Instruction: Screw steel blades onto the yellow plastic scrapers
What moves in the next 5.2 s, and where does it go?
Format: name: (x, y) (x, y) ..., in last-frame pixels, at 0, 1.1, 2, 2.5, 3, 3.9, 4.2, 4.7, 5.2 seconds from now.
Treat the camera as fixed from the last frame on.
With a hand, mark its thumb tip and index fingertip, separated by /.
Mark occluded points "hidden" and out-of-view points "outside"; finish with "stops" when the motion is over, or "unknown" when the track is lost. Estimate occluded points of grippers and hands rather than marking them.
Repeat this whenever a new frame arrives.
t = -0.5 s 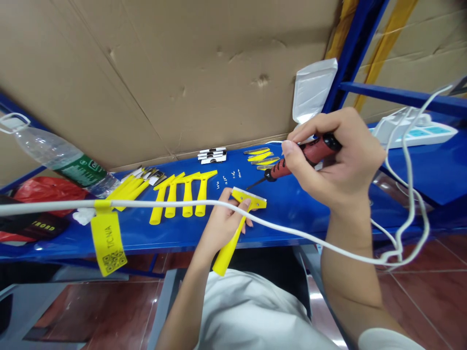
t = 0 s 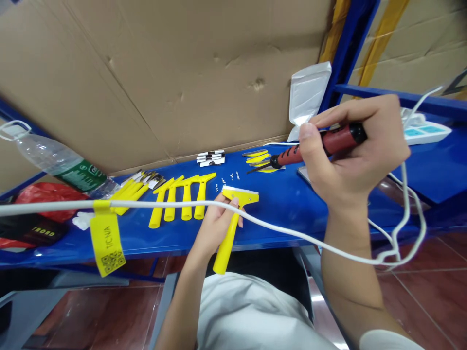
red and black screwdriver: (314, 149) (312, 147) (309, 154) (284, 167) (284, 167) (281, 170) (276, 174) (270, 179) (276, 163)
yellow plastic scraper: (231, 227) (239, 199) (237, 197) (234, 202) stops
steel blade: (241, 190) (252, 189) (251, 185) (252, 193) (251, 190) (253, 192) stops
left hand: (243, 197)/(242, 201) (245, 203)/(247, 181) (242, 201)/(249, 192) (240, 205)/(245, 191) (238, 202)/(244, 189) (233, 206)/(248, 195) (231, 207)/(250, 195) (231, 207)/(248, 195) (234, 207)/(251, 201)
right hand: (304, 128)/(315, 130) (304, 125)/(316, 132) (295, 132)/(308, 140) (268, 159)/(276, 158) (259, 166)/(275, 157) (265, 162)/(272, 158) (264, 176)/(265, 165) (260, 191)/(252, 173) (260, 164)/(270, 156)

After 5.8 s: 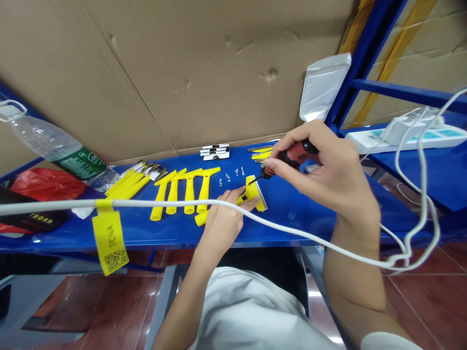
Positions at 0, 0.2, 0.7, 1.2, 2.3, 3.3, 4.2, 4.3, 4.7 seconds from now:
red and black screwdriver: (287, 159) (284, 162) (295, 154) (316, 139) (329, 132) stops
yellow plastic scraper: (238, 200) (238, 200) (236, 201) (234, 190) (255, 170) (253, 170) (251, 163) (250, 163) (245, 185)
steel blade: (261, 193) (262, 194) (259, 194) hidden hidden hidden (283, 163) stops
left hand: (239, 203)/(258, 200) (240, 203)/(258, 201) (241, 201)/(251, 191) (237, 188)/(244, 186) (271, 161)/(264, 167) (267, 163)/(264, 150) (266, 161)/(262, 158) (264, 157)/(262, 157) (256, 179)/(250, 182)
right hand: (271, 163)/(278, 154) (270, 168)/(275, 158) (282, 153)/(290, 146) (306, 133)/(314, 126) (319, 125)/(329, 120) stops

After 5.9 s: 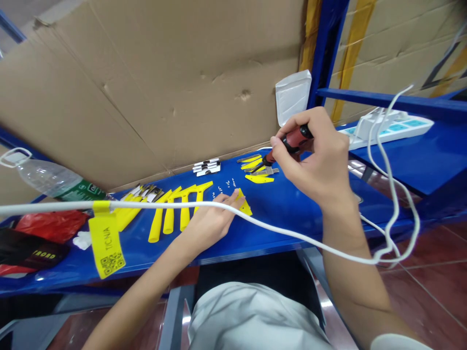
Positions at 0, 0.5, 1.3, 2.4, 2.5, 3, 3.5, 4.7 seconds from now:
yellow plastic scraper: (228, 210) (209, 211) hidden (145, 228) stops
left hand: (229, 211)/(243, 201) (228, 196)/(221, 202) unknown
right hand: (274, 141)/(283, 137) (273, 142)/(282, 137) (268, 149)/(277, 141) stops

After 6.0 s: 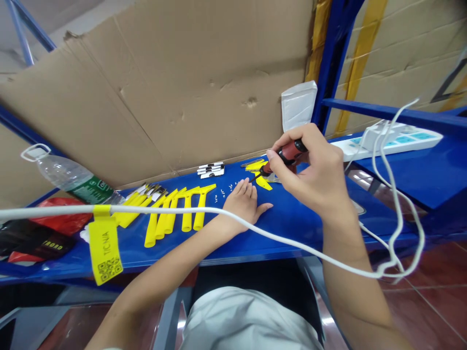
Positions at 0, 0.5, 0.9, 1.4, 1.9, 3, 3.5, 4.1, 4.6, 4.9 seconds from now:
left hand: (273, 206)/(255, 187) (273, 206)/(256, 186) (248, 195)/(240, 181) (235, 189)/(235, 185) (239, 188)/(242, 188) (234, 192)/(239, 189) (234, 188)/(239, 183) (233, 189)/(237, 186) (235, 188)/(239, 185) (237, 187)/(241, 183)

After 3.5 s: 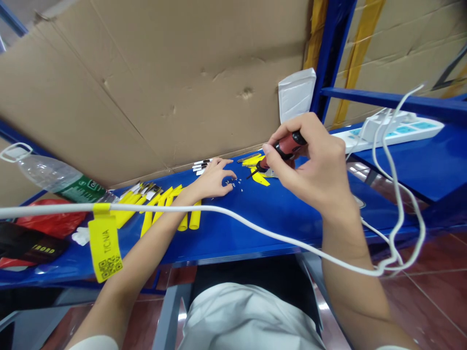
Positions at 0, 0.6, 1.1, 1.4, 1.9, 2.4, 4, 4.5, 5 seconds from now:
red and black screwdriver: (279, 152) (279, 152) (278, 152) (279, 152) (278, 152) (278, 152) (270, 139) (283, 118) (294, 118)
yellow plastic scraper: hidden hidden hidden hidden hidden hidden (124, 208) (113, 188) (238, 195)
black and white packaging card: hidden hidden hidden hidden hidden hidden hidden (131, 170) (259, 173)
left hand: (230, 184)/(236, 180) (230, 185)/(234, 183) (232, 184)/(236, 181) (233, 184)/(238, 179) (234, 186)/(237, 183) (243, 189)/(243, 187) (138, 213)/(131, 209) (114, 199)/(116, 200) (222, 209)/(241, 212)
right hand: (267, 149)/(275, 144) (266, 149)/(273, 144) (266, 150)/(273, 145) (267, 150)/(274, 145) (266, 149)/(272, 144) (267, 149)/(273, 145) (263, 151)/(273, 132) (277, 134)/(286, 106) unknown

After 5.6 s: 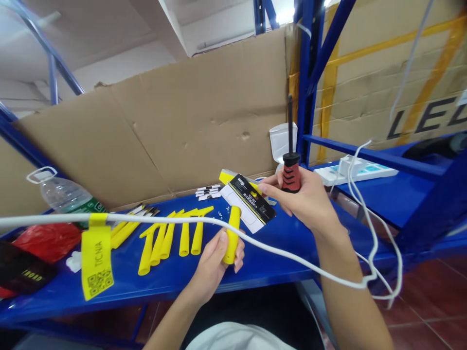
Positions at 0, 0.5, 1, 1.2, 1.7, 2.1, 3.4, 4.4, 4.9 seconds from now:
red and black screwdriver: (291, 163) (295, 163) (303, 162) (314, 158) (344, 164) (359, 169) hidden (266, 194) (261, 197)
yellow plastic scraper: (235, 222) (241, 221) (245, 209) (248, 199) (264, 175) (271, 169) hidden (223, 253) (225, 255)
black and white packaging card: (248, 202) (254, 201) (260, 198) (255, 207) (250, 225) (205, 192) stops
left hand: (228, 230)/(243, 235) (238, 224)/(225, 199) (261, 222)/(239, 180) (259, 229)/(234, 188) (248, 255)/(235, 214) (212, 213)/(202, 185) (286, 246)/(317, 220) (237, 240)/(236, 228) (237, 246)/(236, 230)
right hand: (254, 188)/(276, 188) (258, 189)/(284, 185) (263, 182)/(285, 183) (268, 178)/(294, 181) (289, 166)/(314, 174) (310, 158)/(332, 171) unknown

